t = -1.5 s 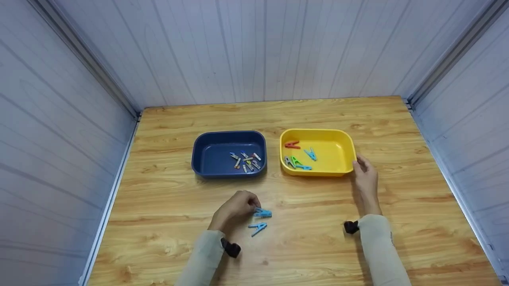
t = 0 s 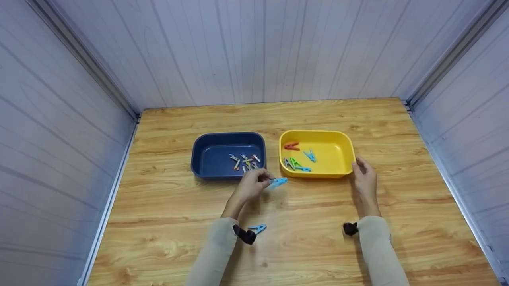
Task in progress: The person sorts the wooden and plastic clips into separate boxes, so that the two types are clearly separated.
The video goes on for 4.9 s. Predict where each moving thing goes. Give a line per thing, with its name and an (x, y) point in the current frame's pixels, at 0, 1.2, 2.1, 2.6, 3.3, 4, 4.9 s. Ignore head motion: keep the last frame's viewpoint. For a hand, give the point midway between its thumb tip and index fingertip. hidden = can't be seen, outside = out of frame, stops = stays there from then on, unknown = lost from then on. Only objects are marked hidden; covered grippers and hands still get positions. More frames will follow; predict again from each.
blue plastic clothespin: (278, 183) (288, 166) stops
left hand: (269, 179) (278, 164) (281, 163) (270, 175) (266, 194) (264, 220) (262, 224)

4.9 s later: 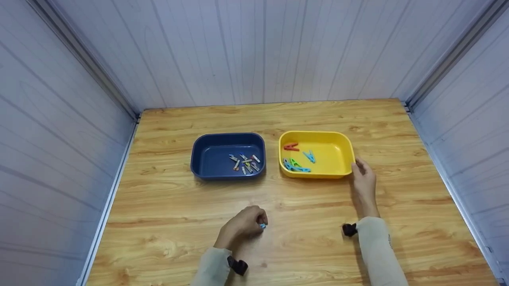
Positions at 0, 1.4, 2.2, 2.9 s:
blue plastic clothespin: (261, 227) (268, 192) (280, 171) (291, 160)
left hand: (261, 224) (268, 184) (279, 164) (288, 153)

